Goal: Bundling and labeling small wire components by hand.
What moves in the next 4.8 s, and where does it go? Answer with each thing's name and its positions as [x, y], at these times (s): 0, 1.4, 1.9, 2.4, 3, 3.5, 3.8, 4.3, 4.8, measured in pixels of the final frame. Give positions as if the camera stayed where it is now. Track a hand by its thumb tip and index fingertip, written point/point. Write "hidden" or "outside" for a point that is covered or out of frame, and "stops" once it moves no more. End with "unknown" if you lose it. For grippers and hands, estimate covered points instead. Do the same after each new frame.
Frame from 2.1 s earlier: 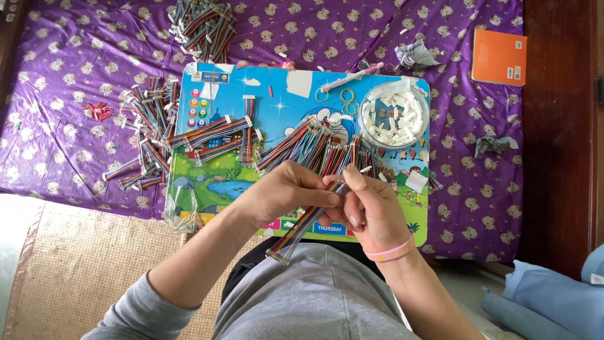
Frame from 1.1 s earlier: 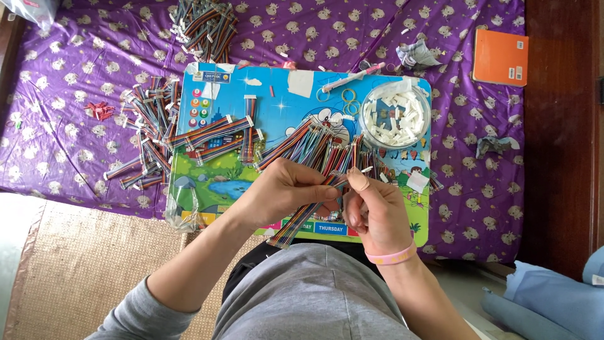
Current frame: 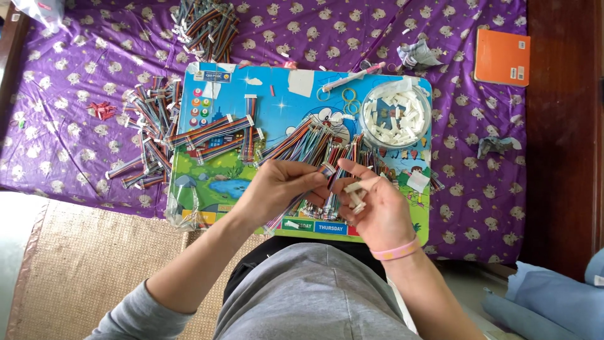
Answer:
multicolored ribbon cable: [297, 200] [332, 205] [317, 200] [311, 199] [305, 209] [301, 202] [307, 199] [298, 197] [205, 137]
left hand: [323, 178]/[331, 183] [355, 201]/[359, 209] [350, 202]/[353, 206] [345, 200]/[347, 204] [344, 203]/[344, 215] [333, 205]/[333, 218] [343, 195]/[338, 215] [332, 194]/[328, 206] [266, 163]/[261, 161]
right hand: [360, 181]/[340, 162] [363, 198]/[356, 190] [373, 199]/[360, 188] [369, 201]/[357, 191] [354, 205]/[352, 198] [342, 205]/[340, 199] [354, 198]/[350, 190] [343, 194]/[339, 190] [356, 176]/[348, 175]

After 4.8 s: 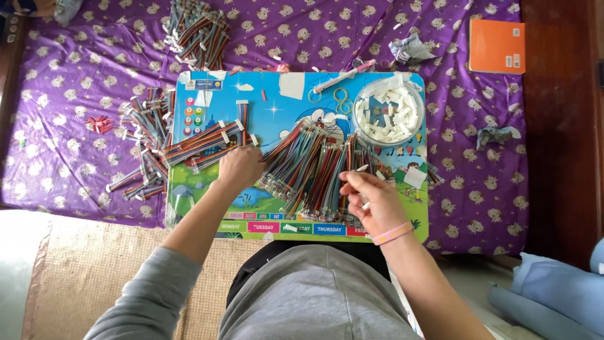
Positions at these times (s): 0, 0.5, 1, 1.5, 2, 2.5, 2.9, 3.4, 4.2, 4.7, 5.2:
multicolored ribbon cable: hidden [311, 167] [326, 145] [310, 167] [314, 198] [319, 204] [318, 205] [308, 207] [303, 214] [293, 213] [291, 206]
left hand: [262, 166]/[258, 164] [303, 174]/[308, 165] [332, 177]/[329, 195] [304, 122]/[315, 128] [345, 181]/[340, 194] [350, 182]/[341, 199] [351, 187]/[348, 203] [344, 190]/[340, 199] [336, 203]/[339, 210] [331, 209]/[332, 214] [328, 204]/[329, 210]
right hand: [350, 175]/[342, 175] [306, 188]/[300, 191] [326, 198]/[329, 206] [323, 221]/[318, 220] [348, 152]/[347, 186] [351, 161]/[352, 186] [349, 164]/[338, 176] [344, 170]/[333, 183] [342, 199]/[331, 187] [354, 202]/[342, 193] [354, 199]/[341, 191]

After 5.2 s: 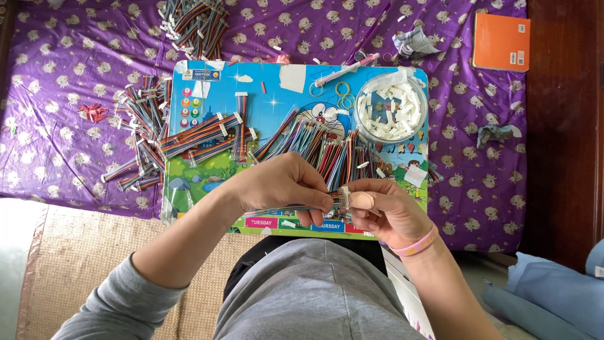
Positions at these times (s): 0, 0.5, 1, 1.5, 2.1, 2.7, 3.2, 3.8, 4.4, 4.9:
multicolored ribbon cable: [293, 207] [284, 202] [288, 204] [292, 205] [288, 200] [265, 166] [200, 147] stops
multicolored ribbon cable: hidden hidden hidden hidden hidden hidden hidden [307, 160] [328, 129] [306, 137]
left hand: [331, 206]/[332, 212] [326, 201]/[329, 207] [324, 202]/[329, 208] [325, 201]/[329, 216] [328, 195]/[325, 214] [289, 156]/[286, 166] [260, 152]/[262, 151] [308, 163]/[308, 163] [326, 173]/[322, 189] [329, 177]/[326, 193]
right hand: [356, 200]/[343, 190] [349, 202]/[340, 191] [348, 201]/[338, 191] [348, 202]/[343, 190] [344, 196]/[337, 187] [334, 181]/[327, 176] [351, 170]/[342, 169] [311, 184]/[296, 195] [314, 181]/[307, 191] [316, 192]/[317, 202]

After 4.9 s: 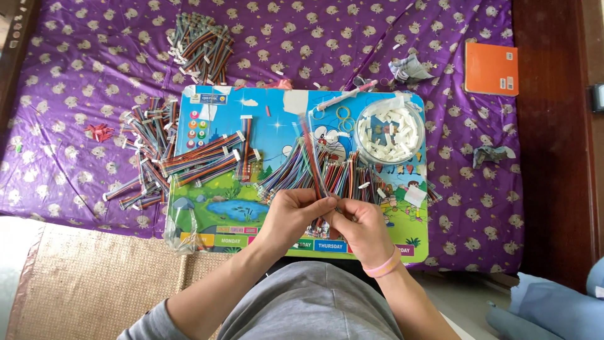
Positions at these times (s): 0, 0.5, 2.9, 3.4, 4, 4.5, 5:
multicolored ribbon cable: [312, 161] [310, 169] hidden [190, 226] [319, 222] [318, 229] [313, 233]
left hand: [335, 199]/[332, 215] [332, 195]/[338, 197] unknown
right hand: [322, 213]/[323, 224] [322, 222]/[324, 232] [453, 267]/[435, 265] [566, 316]/[570, 321] [385, 201]/[366, 198] [362, 189]/[356, 194] [354, 188]/[359, 217]

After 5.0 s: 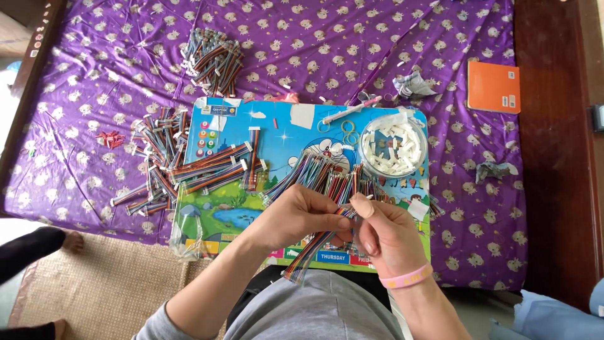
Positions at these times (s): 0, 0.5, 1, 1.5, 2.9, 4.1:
multicolored ribbon cable: [315, 243] [310, 247] [299, 253] [309, 235] [298, 233] [290, 234]
left hand: [350, 224]/[349, 233] [340, 228]/[337, 238] [336, 225]/[334, 242] [338, 212]/[341, 227] [333, 225]/[336, 228] [332, 233]/[334, 237]
right hand: [356, 200]/[360, 229] [349, 204]/[362, 243] [333, 209]/[325, 216] [348, 196]/[345, 224] [346, 211]/[334, 204] [358, 228]/[346, 214]

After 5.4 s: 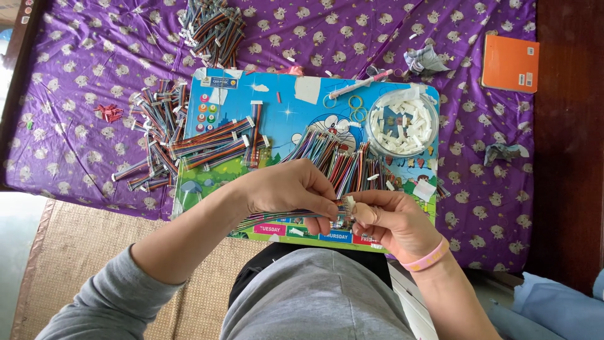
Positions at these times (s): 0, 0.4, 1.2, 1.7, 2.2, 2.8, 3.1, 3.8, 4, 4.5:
multicolored ribbon cable: [291, 214] [290, 219] [293, 214] [300, 204] [273, 178] [231, 141] stops
multicolored ribbon cable: hidden hidden hidden hidden hidden hidden [335, 179] [350, 159] [322, 173] [329, 175]
left hand: [335, 213]/[340, 220] [336, 213]/[337, 222] [335, 208]/[328, 225] [333, 203]/[326, 221] [304, 173]/[303, 183] [303, 211]/[293, 222] [323, 197]/[324, 211] [353, 203]/[348, 226] [337, 180]/[348, 186] [329, 162]/[342, 165]
right hand: [357, 212]/[347, 200] [354, 210]/[346, 200] [344, 212]/[342, 207] [350, 202]/[346, 194] [353, 194]/[345, 189] [346, 203]/[338, 208] [341, 210]/[334, 221] [334, 218]/[339, 237] [330, 224]/[342, 243] [334, 225]/[355, 245]

